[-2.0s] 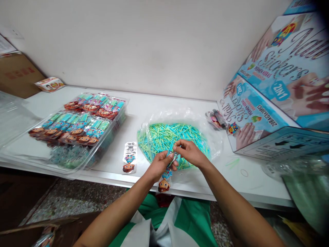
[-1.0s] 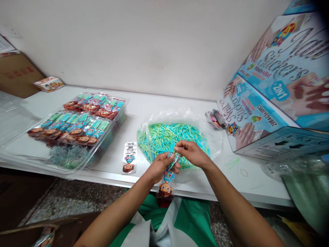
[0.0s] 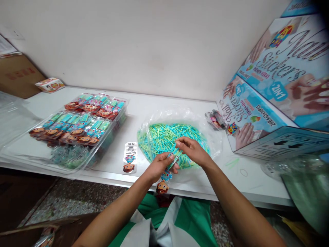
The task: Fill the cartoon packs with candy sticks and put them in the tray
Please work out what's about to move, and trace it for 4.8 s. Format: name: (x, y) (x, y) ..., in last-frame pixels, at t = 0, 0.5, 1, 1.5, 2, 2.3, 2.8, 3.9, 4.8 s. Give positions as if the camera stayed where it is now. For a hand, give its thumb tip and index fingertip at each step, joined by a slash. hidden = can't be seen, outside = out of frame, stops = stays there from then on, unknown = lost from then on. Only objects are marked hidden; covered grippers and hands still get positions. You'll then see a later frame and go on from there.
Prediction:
cartoon candy pack: (166, 176) (165, 167) (168, 154) (168, 158) (170, 157) (170, 156) (153, 162) (155, 177) outside
left hand: (175, 156)/(177, 163) (169, 149)/(170, 154) (171, 158)/(172, 145) (167, 154)/(170, 145) (160, 149)/(166, 146) (166, 156)/(168, 148) (153, 162)/(156, 156) (158, 166)/(162, 168) outside
right hand: (177, 145)/(176, 146) (184, 140)/(181, 141) (179, 148)/(176, 148) (174, 150)/(172, 152) (178, 147)/(178, 150) (175, 148)/(175, 151) (162, 149)/(162, 153) (160, 161)/(154, 161) (162, 152)/(158, 144)

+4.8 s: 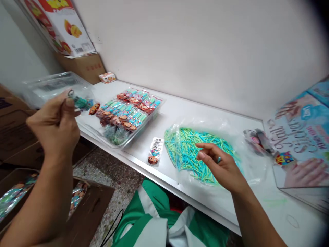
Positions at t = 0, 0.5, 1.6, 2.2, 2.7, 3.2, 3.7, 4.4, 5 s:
cartoon candy pack: (84, 104) (100, 124) hidden hidden hidden hidden hidden hidden hidden
cartoon candy pack: (155, 151) (155, 151) (155, 151) (154, 152) (150, 148) (183, 177) (184, 174) (185, 172) (193, 175)
bunch of blue-green candy sticks: hidden hidden hidden hidden hidden hidden hidden (223, 148) (234, 146)
left hand: (79, 105)/(77, 95) (99, 120)/(98, 118) (108, 124)/(102, 126) (154, 145)/(151, 144) (152, 138)/(149, 136) (194, 159)/(193, 162) (192, 158)/(188, 160) (195, 156)/(192, 159) (205, 160)/(203, 163)
right hand: (200, 155)/(196, 146) (196, 158)/(192, 150) (210, 153)/(204, 150) (216, 161)/(214, 167) (214, 162)/(211, 165) (190, 168)/(190, 173) (217, 155)/(218, 159) (218, 147)/(220, 152) (231, 140)/(225, 142)

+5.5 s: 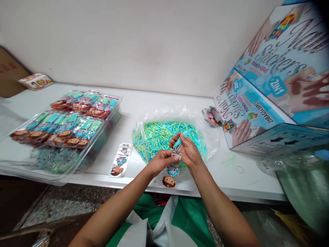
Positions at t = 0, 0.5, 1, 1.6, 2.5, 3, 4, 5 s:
cartoon candy pack: (172, 171) (166, 169) (166, 170) (155, 164) (158, 169) (161, 185) (162, 186) (161, 188)
bunch of blue-green candy sticks: (177, 144) (176, 150) (175, 150) (176, 152) (168, 155) (166, 156) (166, 155) (167, 158)
left hand: (180, 159)/(180, 161) (174, 156)/(174, 159) (175, 160)/(176, 162) (168, 157)/(162, 157) (166, 163)/(168, 162) (173, 164)/(171, 166) (170, 162)/(172, 166) (170, 164)/(173, 170)
right hand: (179, 135)/(178, 136) (175, 142)/(170, 144) (175, 141)/(173, 144) (173, 158)/(177, 162) (171, 165)/(165, 153) (165, 142)/(163, 145) (170, 152)/(170, 154) (172, 153)/(170, 154)

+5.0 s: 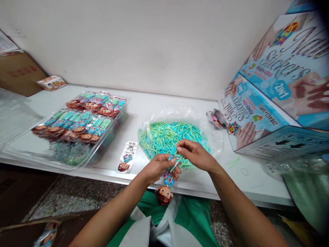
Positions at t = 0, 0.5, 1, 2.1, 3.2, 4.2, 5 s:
cartoon candy pack: (168, 180) (167, 179) (167, 181) (158, 162) (42, 147) hidden hidden
left hand: (176, 160)/(179, 165) (176, 159)/(177, 164) (175, 159)/(177, 166) (164, 162)/(166, 150) (43, 144)/(43, 142) (67, 146)/(65, 145) (123, 146)/(124, 149)
right hand: (178, 149)/(176, 150) (180, 151)/(180, 152) (181, 150)/(182, 153) (172, 154)/(167, 138) (166, 156)/(162, 147) (169, 157)/(165, 153) (178, 157)/(173, 153)

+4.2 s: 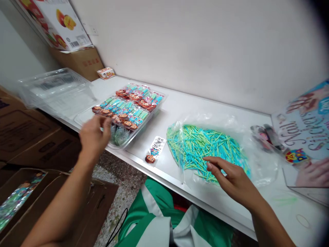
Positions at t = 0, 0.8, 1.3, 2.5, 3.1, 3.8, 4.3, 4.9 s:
cartoon candy pack: (155, 150) (156, 150) (191, 177) (190, 170) (190, 154) (192, 156) (191, 174) (197, 181)
bunch of blue-green candy sticks: hidden hidden hidden (225, 151) (220, 152) (207, 153) (206, 161) (207, 160)
left hand: (117, 126)/(115, 125) (155, 139)/(154, 141) (202, 162)/(201, 165) (202, 157)/(201, 161) (203, 146)/(199, 149) (200, 154)/(197, 154) (209, 165)/(205, 170) (210, 163)/(208, 170)
right hand: (209, 166)/(202, 159) (218, 170)/(211, 163) (201, 173)/(199, 178) (223, 147)/(223, 152) (221, 157)/(221, 159) (215, 162)/(214, 163) (211, 165)/(205, 155) (214, 159)/(211, 161)

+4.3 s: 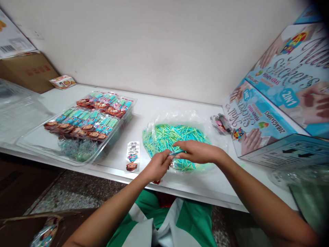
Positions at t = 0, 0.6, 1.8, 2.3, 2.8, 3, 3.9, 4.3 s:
cartoon candy pack: (162, 170) (167, 175) (169, 176) (170, 177) (170, 179) (169, 179) (161, 176) (162, 174)
left hand: (175, 157)/(174, 163) (175, 155)/(176, 162) (176, 156)/(177, 162) (177, 158)/(177, 165) (176, 159)/(178, 166) (176, 159)/(178, 164) (168, 158)/(166, 161) (171, 159)/(168, 160)
right hand: (177, 157)/(173, 150) (179, 151)/(178, 153) (180, 149)/(178, 150) (181, 151)/(179, 151) (181, 153)/(176, 141) (178, 155)/(171, 147) (180, 147)/(178, 145) (187, 142)/(182, 142)

